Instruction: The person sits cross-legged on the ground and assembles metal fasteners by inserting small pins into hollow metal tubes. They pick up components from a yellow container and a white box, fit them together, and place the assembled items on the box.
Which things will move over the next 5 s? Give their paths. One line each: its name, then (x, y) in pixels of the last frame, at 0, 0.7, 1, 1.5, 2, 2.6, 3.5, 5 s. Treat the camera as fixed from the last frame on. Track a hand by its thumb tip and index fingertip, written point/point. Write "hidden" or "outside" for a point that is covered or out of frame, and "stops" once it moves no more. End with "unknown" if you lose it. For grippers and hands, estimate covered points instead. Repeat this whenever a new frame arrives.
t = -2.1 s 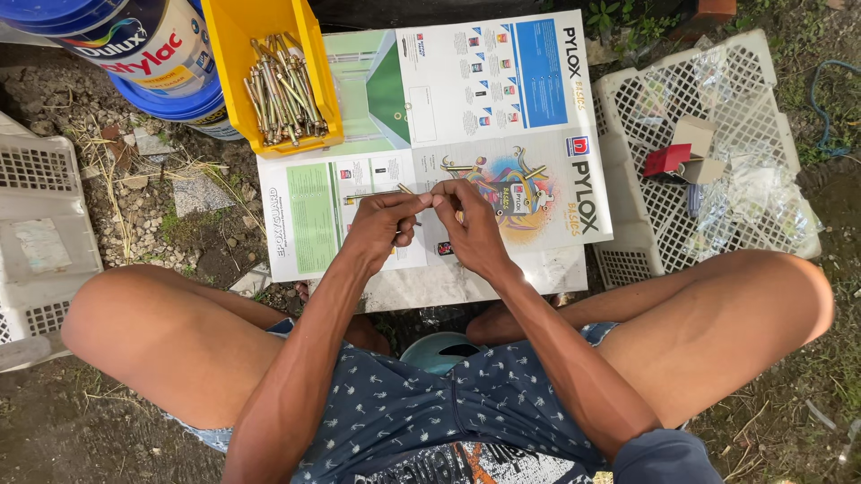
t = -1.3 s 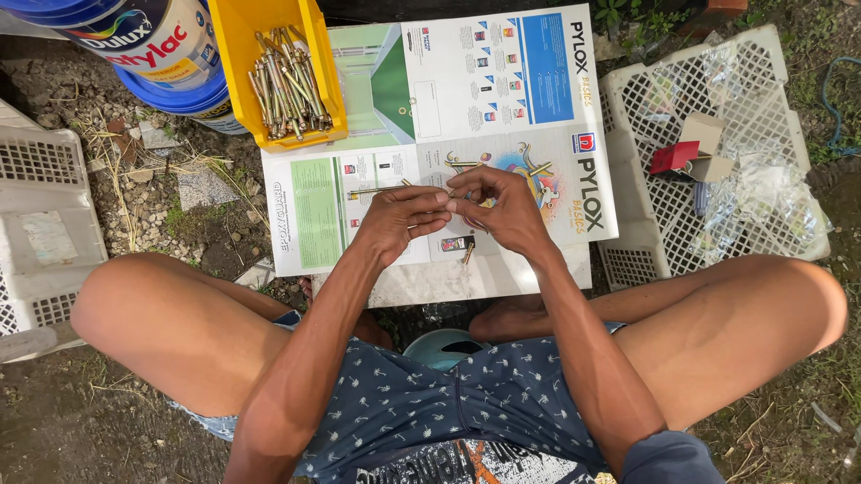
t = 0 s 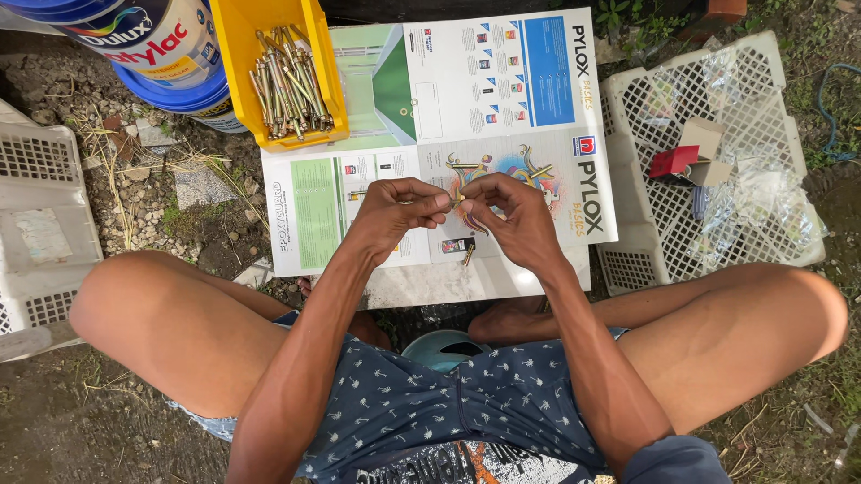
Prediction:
gold metal anchor bolt with sleeve: (422, 200) (419, 202) (421, 203) (418, 205) (418, 207) (429, 209) (440, 201) (428, 200)
right hand: (463, 204)/(463, 191) (462, 195)/(462, 198) (466, 188)/(461, 219) (455, 208)/(457, 218) (455, 210)/(451, 210) (461, 209)/(462, 217) (542, 218)/(541, 209) (464, 205)/(463, 195)

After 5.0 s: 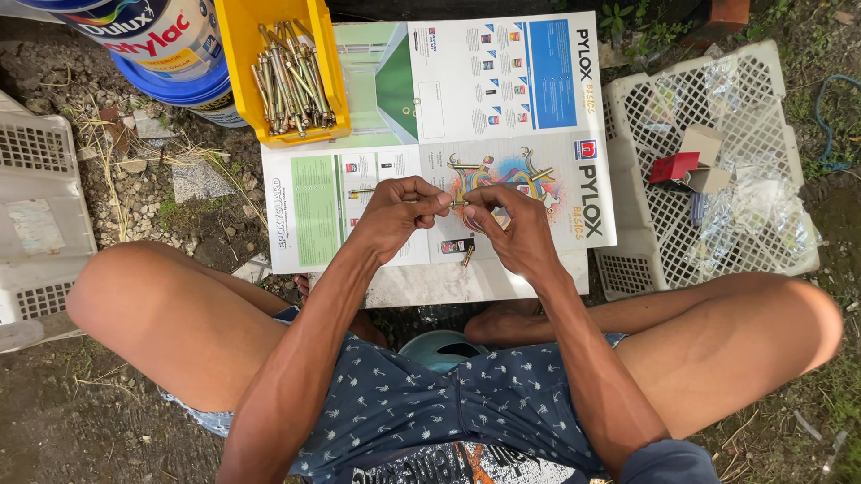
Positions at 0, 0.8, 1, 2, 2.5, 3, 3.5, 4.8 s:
gold metal anchor bolt with sleeve: (430, 202) (420, 206) (421, 206) (438, 174) (425, 177) (424, 175) (453, 193) (483, 196)
left hand: (448, 198)/(446, 196) (447, 205)/(445, 202) (449, 206)/(447, 203) (407, 169)/(414, 166) (393, 169)/(399, 169) (392, 167)/(397, 166) (425, 194)/(426, 187) (359, 201)/(364, 187)
right hand: (467, 207)/(466, 197) (459, 209)/(463, 220) (461, 209)/(464, 224) (472, 184)/(473, 176) (460, 191)/(466, 167) (479, 178)/(477, 168) (442, 186)/(438, 187) (467, 188)/(468, 200)

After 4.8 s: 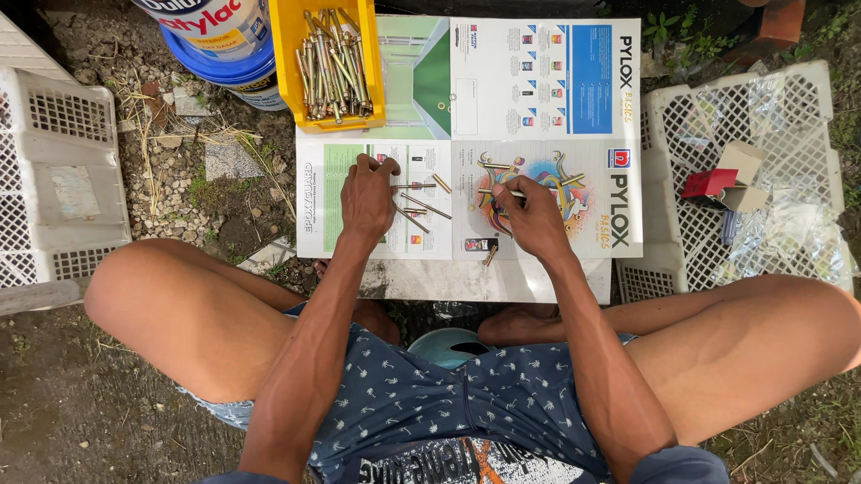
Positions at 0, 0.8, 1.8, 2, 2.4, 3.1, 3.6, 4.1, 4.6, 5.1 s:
long gold metal bolt: (413, 187) (452, 187) (463, 207) (462, 208) (470, 204) (470, 210) (471, 210) (472, 207) (477, 202) (478, 192)
left hand: (388, 190)/(393, 176) (426, 188)/(427, 189) (458, 189)/(468, 191) (478, 211)/(480, 199) (463, 201)/(466, 204) (477, 214)/(486, 205) (480, 212)/(485, 204) (486, 203)/(493, 190) (502, 209)/(499, 188) (505, 191)/(501, 180)
right hand: (497, 184)/(497, 197) (493, 184)/(492, 192) (477, 191)/(472, 199) (499, 178)/(484, 184) (508, 197)/(496, 195) (505, 191)/(483, 179) (501, 192)/(483, 177) (497, 203)/(500, 168) (500, 200)/(503, 178) (548, 229)/(542, 226)

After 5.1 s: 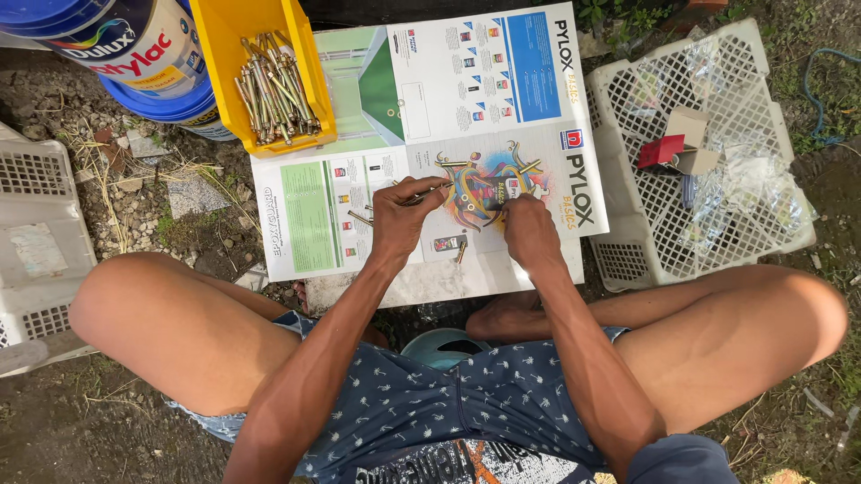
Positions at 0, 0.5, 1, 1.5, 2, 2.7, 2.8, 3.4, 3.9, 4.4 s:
long gold metal bolt: (428, 192) (405, 183) (418, 197) (414, 202) (411, 203) (415, 206) stops
left hand: (453, 188)/(447, 178) (425, 182)/(425, 175) (441, 198)/(441, 188) (435, 207)/(435, 198) (430, 203)/(434, 194) (441, 204)/(445, 196) (438, 203)/(443, 195) (438, 208)/(442, 201) (439, 212)/(442, 203) (433, 211)/(435, 204)
right hand: (511, 219)/(505, 216) (534, 227)/(534, 216) (463, 204)/(463, 188) (448, 206)/(446, 190) (446, 203)/(444, 193) (452, 193)/(457, 216) (450, 200)/(455, 216) (451, 215)/(448, 203) (451, 202)/(449, 219) (447, 214)/(446, 209)

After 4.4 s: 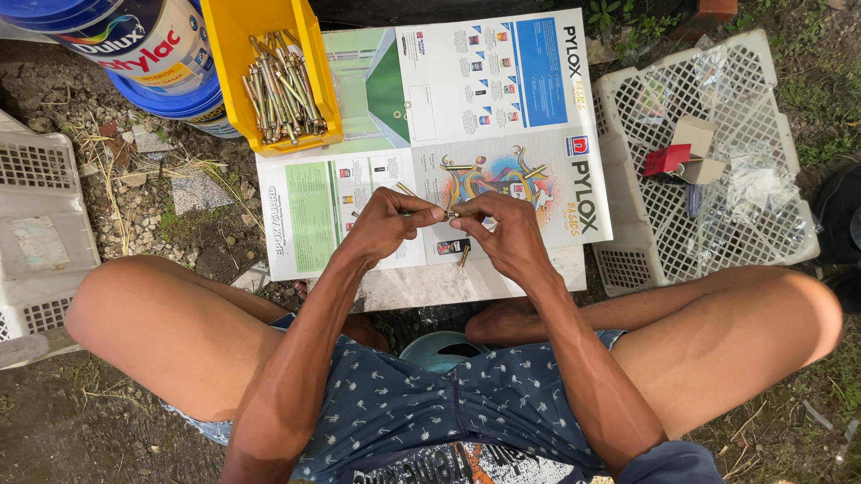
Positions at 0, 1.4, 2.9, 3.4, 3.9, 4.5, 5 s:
long gold metal bolt: (422, 212) (423, 194) (422, 206) (424, 212) (415, 214) (432, 191) (425, 192)
left hand: (440, 215)/(442, 209) (445, 192)/(442, 188) (444, 200)/(445, 199) (442, 212)/(446, 209) (429, 215)/(434, 221) (402, 162)/(417, 161) (398, 165)/(413, 163)
right hand: (454, 219)/(453, 214) (499, 199)/(496, 187) (455, 221)/(456, 194) (451, 220)/(455, 210) (445, 227)/(452, 224) (449, 213)/(459, 208) (449, 208)/(442, 234)

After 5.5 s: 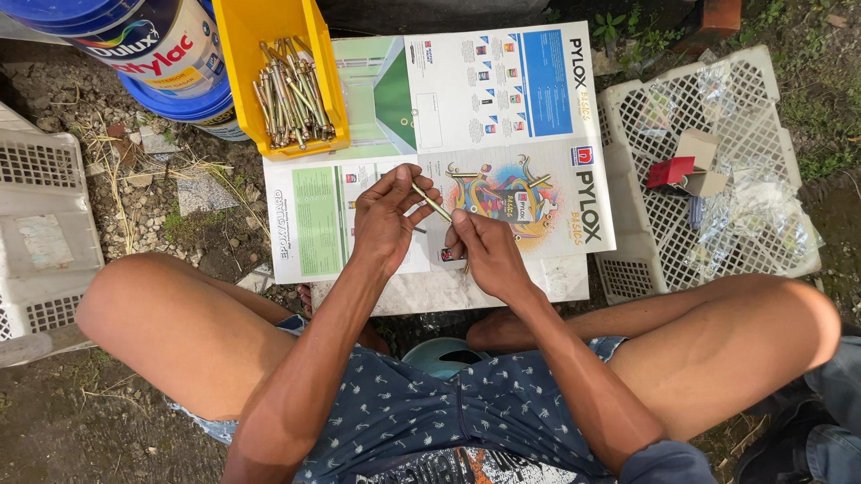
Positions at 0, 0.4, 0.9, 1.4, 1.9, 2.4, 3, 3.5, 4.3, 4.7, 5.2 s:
right hand: (458, 212)/(448, 244) (450, 222)/(445, 244) (430, 241)/(453, 229) (444, 229)/(460, 230) (453, 217)/(443, 253) (436, 232)/(459, 227) (450, 218)/(447, 241) (434, 232)/(459, 224) (442, 227)/(457, 225) (443, 223)/(456, 233) (455, 215)/(445, 243)

